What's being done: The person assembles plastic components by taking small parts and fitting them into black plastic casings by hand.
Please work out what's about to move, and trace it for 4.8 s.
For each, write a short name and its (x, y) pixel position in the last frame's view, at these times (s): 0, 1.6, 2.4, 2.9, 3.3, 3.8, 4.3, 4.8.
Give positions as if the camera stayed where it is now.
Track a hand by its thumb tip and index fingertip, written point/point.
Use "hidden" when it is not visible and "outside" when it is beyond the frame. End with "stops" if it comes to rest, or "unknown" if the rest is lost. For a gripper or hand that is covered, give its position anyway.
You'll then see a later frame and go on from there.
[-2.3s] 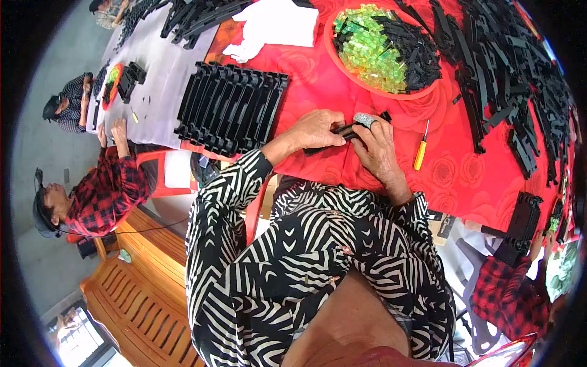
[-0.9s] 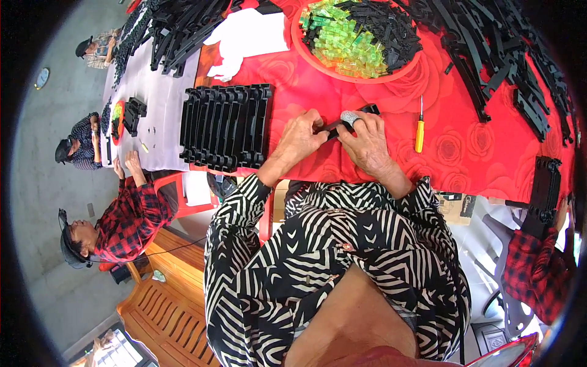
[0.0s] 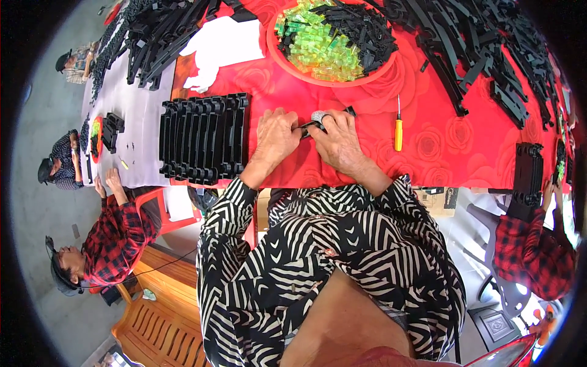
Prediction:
left hand: (298, 127)/(290, 124) (293, 147)/(281, 133) (294, 148)/(285, 134) (292, 139)/(285, 133) (312, 130)/(307, 124) (313, 130)/(308, 125) (318, 134)/(312, 129) (316, 133)/(310, 130)
right hand: (319, 140)/(310, 127) (344, 47)/(337, 40) (321, 108)/(319, 100) (315, 127)/(314, 122) (322, 129)/(311, 122) (293, 91)/(301, 91) (295, 97)/(303, 104) (295, 98)/(300, 96)

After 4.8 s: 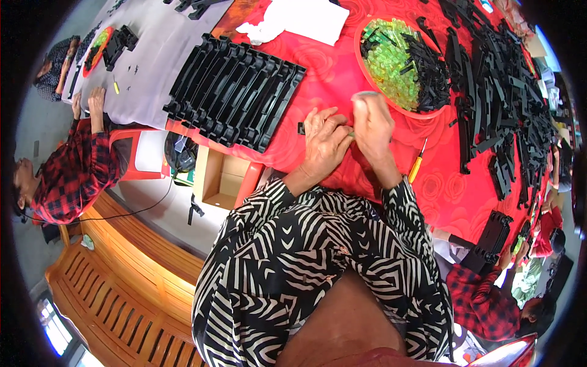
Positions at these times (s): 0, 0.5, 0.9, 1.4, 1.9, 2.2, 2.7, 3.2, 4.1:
small yellow-green vial: hidden (360, 165) (356, 163) (401, 133) (405, 129) hidden hidden hidden hidden
left hand: (350, 136)/(347, 132) (354, 165)/(357, 159) (352, 166)/(349, 153) (328, 141)/(332, 129) (319, 139)/(328, 131) (320, 139)/(328, 131) (327, 142)/(334, 130) stops
right hand: (353, 98)/(356, 98) (357, 167)/(364, 160) (366, 162)/(370, 160) (412, 133)/(411, 138) (417, 129)/(423, 127) (414, 114)/(417, 110) (376, 52)/(374, 44) (372, 51)/(366, 44) (368, 49)/(366, 43)

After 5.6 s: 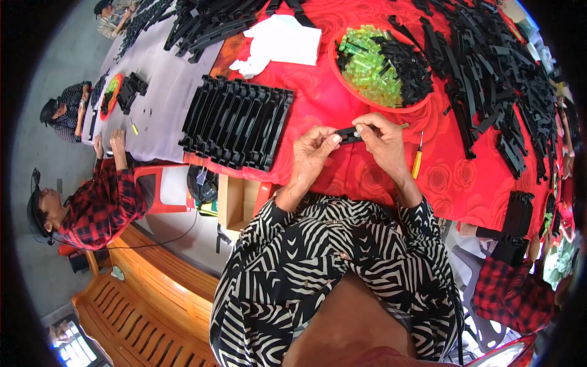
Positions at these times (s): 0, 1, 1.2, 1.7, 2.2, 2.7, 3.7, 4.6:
long black plastic casing: (347, 135) (339, 143) (339, 144) (340, 147) (329, 147) (328, 147) (331, 144) (333, 144)
small flat black plastic cover: (360, 131) (351, 142) (348, 145) (353, 141) (338, 141) stops
left hand: (335, 136)/(335, 133) (320, 157)/(314, 142) (323, 160)/(317, 149) (333, 161)/(323, 150) (326, 159)/(313, 146) (328, 157)/(314, 145) (330, 159)/(328, 145) (325, 146)/(319, 141)
right hand: (358, 124)/(354, 122) (363, 142)/(368, 140) (357, 142)/(362, 139) (363, 139)/(368, 136) (346, 136)/(351, 134) stops

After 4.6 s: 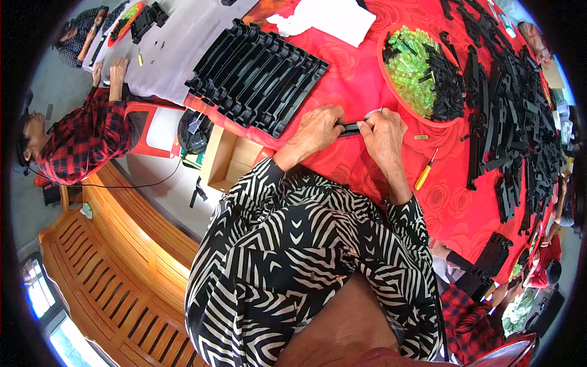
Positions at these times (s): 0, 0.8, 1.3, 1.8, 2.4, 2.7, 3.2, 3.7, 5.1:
long black plastic casing: (349, 129) (349, 128) (351, 128) (354, 127) (361, 124) (359, 123) (358, 122) (352, 123) (354, 128)
left hand: (340, 129)/(336, 122) (346, 129)/(339, 123) (345, 131)/(339, 123) (343, 126)/(345, 120) (346, 132)/(347, 127) (343, 132)/(345, 126) (347, 129)/(349, 123) (340, 122)/(339, 113) (343, 136)/(344, 124)
right hand: (361, 125)/(369, 124) (361, 124)/(368, 122) (362, 125)/(368, 126) (360, 125)/(366, 122) (361, 124)/(365, 122) (360, 124)/(364, 120) (362, 126)/(364, 120) (361, 118)/(367, 116) (360, 127)/(382, 117)

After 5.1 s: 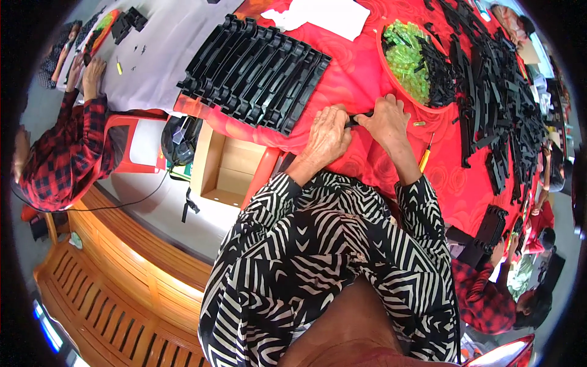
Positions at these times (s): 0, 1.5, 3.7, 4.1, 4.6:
long black plastic casing: (353, 120) (360, 103) (350, 117) (361, 113) (362, 114)
left hand: (345, 130)/(345, 117) (348, 113)/(342, 104) (349, 116)/(341, 110) stops
right hand: (359, 120)/(378, 108) (355, 93)/(364, 81) (361, 114)/(368, 110) (376, 109)/(378, 106) (372, 121)/(378, 105)

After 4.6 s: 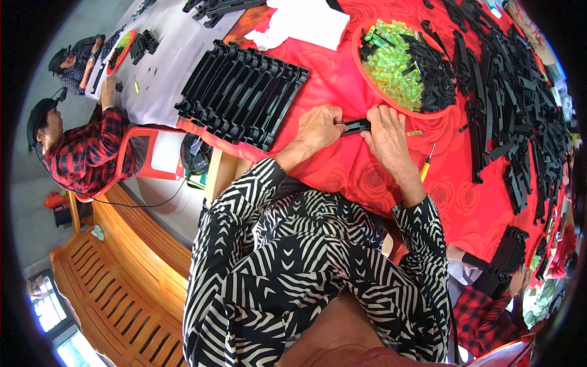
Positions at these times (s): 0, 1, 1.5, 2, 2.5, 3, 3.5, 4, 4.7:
left hand: (344, 130)/(334, 125) (344, 129)/(344, 128) (347, 129)/(346, 127) (350, 128)/(348, 128) (355, 131)/(346, 132) (356, 132)/(341, 135) (356, 130)/(342, 137) (356, 130)/(339, 141) (350, 133)/(338, 141)
right hand: (366, 134)/(370, 116) (361, 134)/(363, 122) (363, 136)/(363, 122) (363, 134)/(366, 115) (362, 138)/(373, 111) (359, 140)/(369, 115) (357, 138)/(364, 115) (353, 141)/(361, 119) (349, 144)/(357, 120)

